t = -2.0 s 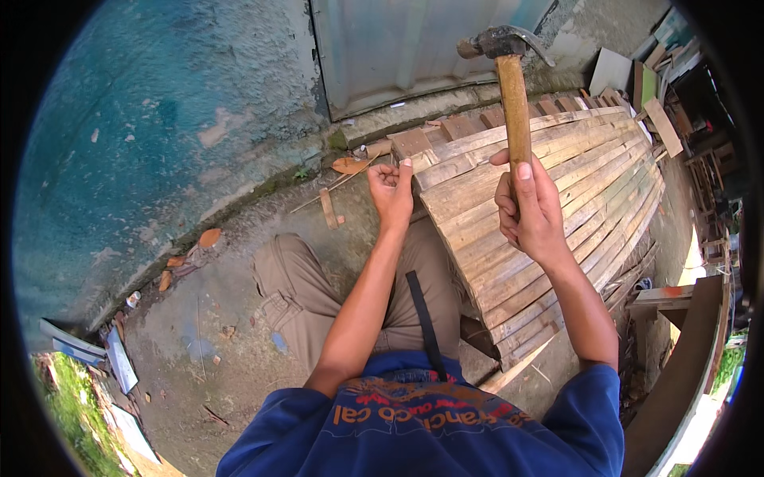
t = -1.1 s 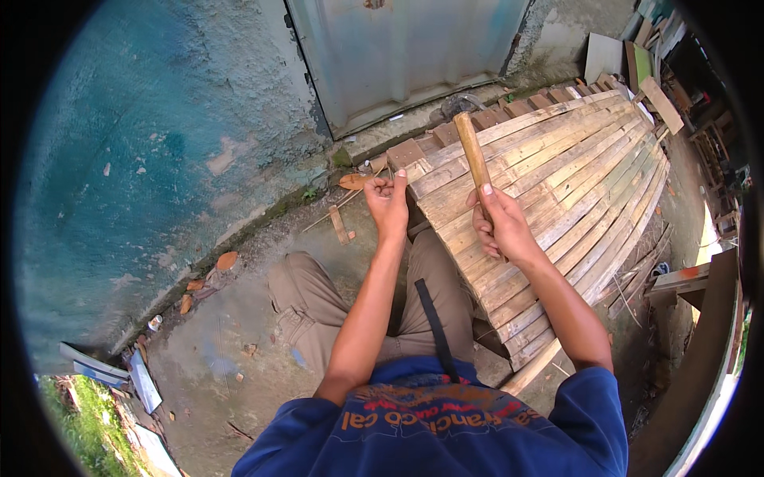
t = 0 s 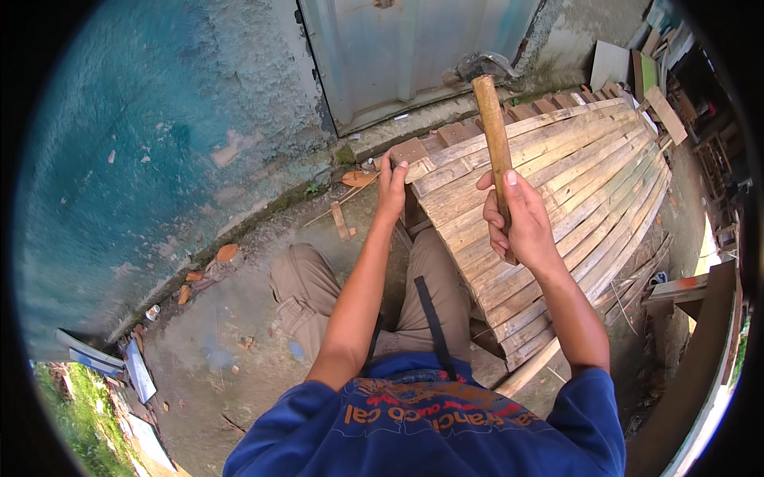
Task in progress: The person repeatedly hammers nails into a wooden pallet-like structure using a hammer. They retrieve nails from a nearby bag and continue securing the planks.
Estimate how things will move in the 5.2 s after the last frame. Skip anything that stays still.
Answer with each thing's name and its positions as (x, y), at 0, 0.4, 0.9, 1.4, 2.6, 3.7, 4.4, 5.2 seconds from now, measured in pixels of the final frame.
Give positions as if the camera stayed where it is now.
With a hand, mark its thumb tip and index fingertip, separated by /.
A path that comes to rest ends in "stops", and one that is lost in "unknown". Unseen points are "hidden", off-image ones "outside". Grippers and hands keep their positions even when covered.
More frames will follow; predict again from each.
claw hammer with wooden handle: (495, 134) (473, 155) (470, 152) (491, 135) (544, 147) (533, 161) (527, 160) (575, 174)
left hand: (405, 161)/(393, 147) (404, 161)/(397, 150) (385, 146)/(395, 151) (385, 140)/(395, 144) (382, 141)/(396, 146) (454, 153)/(445, 143) (404, 165)/(406, 189) (475, 192)/(467, 151)
right hand: (510, 173)/(482, 193) (497, 191)/(475, 209) (508, 194)/(482, 222) (525, 185)/(499, 227) (522, 196)/(489, 210) (502, 200)/(503, 214) (499, 203)/(502, 216) (554, 211)/(543, 206)

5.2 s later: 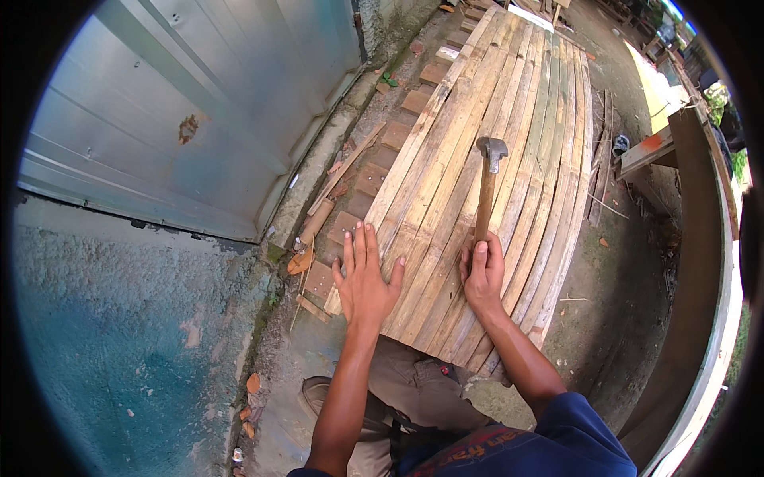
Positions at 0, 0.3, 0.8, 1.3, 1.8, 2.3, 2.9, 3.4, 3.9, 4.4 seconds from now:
claw hammer with wooden handle: (486, 194) (511, 212) (506, 248) stops
left hand: (398, 259)/(366, 226) (387, 288)/(364, 265) (413, 464)/(426, 436) (636, 427)/(629, 416) (678, 349)/(670, 351) (719, 166)/(716, 178) (707, 131)/(704, 141) (723, 147)/(720, 156) (715, 155)/(712, 165) (715, 170)/(711, 180)
right hand: (482, 241)/(469, 232) (493, 247)/(504, 237) (532, 392)/(536, 374) (659, 419)/(650, 408) (666, 382)/(655, 384) (724, 254)/(715, 254) (714, 170)/(713, 170) (706, 160)/(707, 160) (702, 166)/(701, 169) (706, 167)/(704, 168)

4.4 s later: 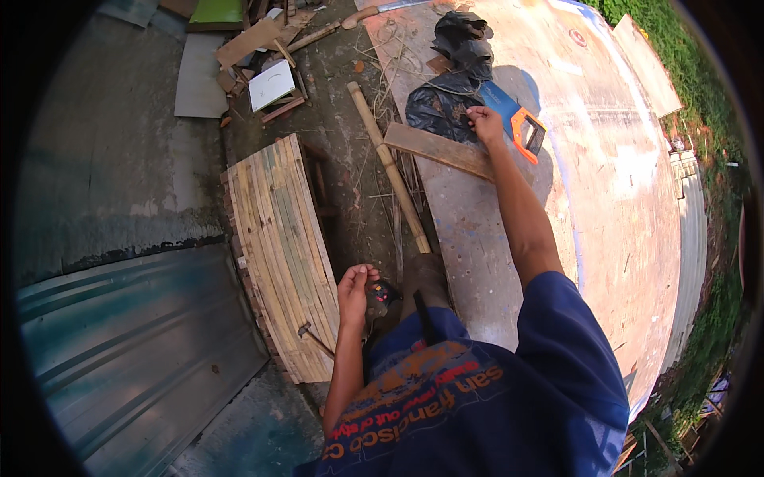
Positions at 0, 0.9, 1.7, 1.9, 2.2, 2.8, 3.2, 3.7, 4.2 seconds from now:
left hand: (362, 267)/(370, 267) (350, 267)/(358, 266) (353, 257)/(362, 255) (352, 263)/(361, 260) (351, 270)/(360, 268) (353, 279)/(361, 277) (353, 288)/(361, 285) (337, 299)/(346, 294) (331, 378)/(324, 373)
right hand: (466, 109)/(467, 110) (435, 147)/(431, 146) (452, 115)/(447, 105) (449, 110)/(445, 95) (463, 106)/(455, 98) (441, 112)/(440, 99) (441, 103)/(443, 98) (454, 90)/(457, 87) (326, 368)/(326, 368)

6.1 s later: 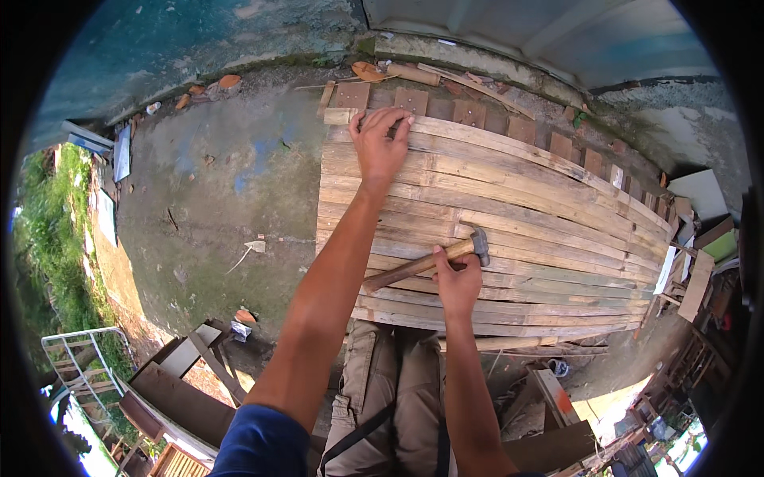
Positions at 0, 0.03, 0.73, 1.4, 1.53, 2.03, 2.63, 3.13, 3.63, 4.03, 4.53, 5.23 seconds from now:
claw hammer with wooden handle: (427, 261) (428, 262) (476, 261) (439, 157) (434, 151) (439, 150) (446, 146) (449, 179) (445, 166) (430, 164) (444, 153) (443, 159)
left hand: (411, 120)/(408, 116) (411, 120)/(407, 117) (411, 116)/(406, 115) (411, 119)/(407, 116) (410, 121)/(406, 116) (410, 122)/(407, 118) (413, 119)/(408, 118) (405, 137)/(394, 113) (406, 151)/(389, 116) stops
right hand: (436, 248)/(450, 261) (437, 249)/(449, 261) (485, 236)/(475, 220) (433, 148)/(432, 152) (428, 146)/(429, 150) (431, 149)/(434, 145) (434, 147)/(440, 141) (435, 171)/(443, 155) (436, 172)/(439, 162) (424, 175)/(428, 162) (429, 168)/(435, 152) (432, 169)/(435, 164)

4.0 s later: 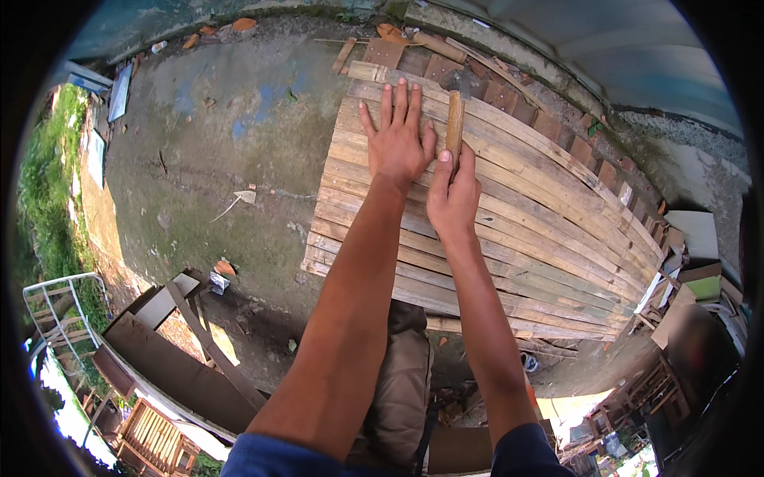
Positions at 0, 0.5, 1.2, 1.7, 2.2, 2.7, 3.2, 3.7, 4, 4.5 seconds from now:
claw hammer with wooden handle: (452, 143) (471, 136) (466, 141) (475, 145) (472, 150) (473, 137) (485, 213) (479, 274) (480, 265) (480, 265)
left hand: (427, 123)/(415, 85) (428, 123)/(415, 86) (427, 125)/(415, 86) (428, 125)/(410, 86) (428, 124)/(409, 85) (426, 123)/(407, 85) (422, 128)/(410, 93) (399, 304)/(392, 306) (486, 436)/(480, 428) outside/(490, 471)
right hand: (447, 153)/(451, 141) (455, 148)/(461, 133) (456, 149)/(458, 144) (455, 148)/(457, 155) (453, 151)/(456, 159) (463, 146)/(464, 154) (477, 236)/(488, 229) (460, 344)/(469, 336) (482, 447)/(483, 437) outside

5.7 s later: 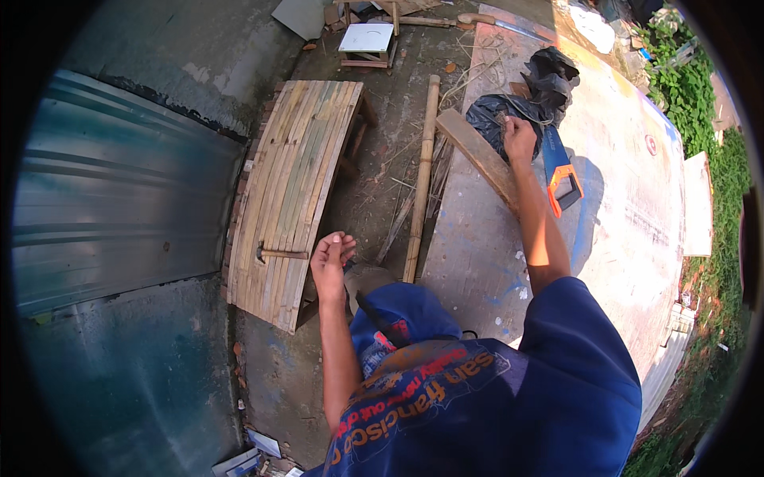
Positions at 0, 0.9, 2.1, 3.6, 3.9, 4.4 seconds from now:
claw hammer with wooden handle: (282, 253) (282, 253) (285, 253) (270, 230) (254, 217) (254, 226)
small metal nail: hidden (269, 288) (247, 246) (242, 230) stops
left hand: (335, 236)/(343, 234) (264, 291)/(270, 286) (247, 247)/(247, 247) (243, 231)/(242, 231) stops
right hand: (506, 117)/(508, 117) (269, 289)/(274, 294) (299, 260)/(296, 247) (282, 239)/(283, 235) (262, 225)/(265, 224) (261, 232)/(264, 231)

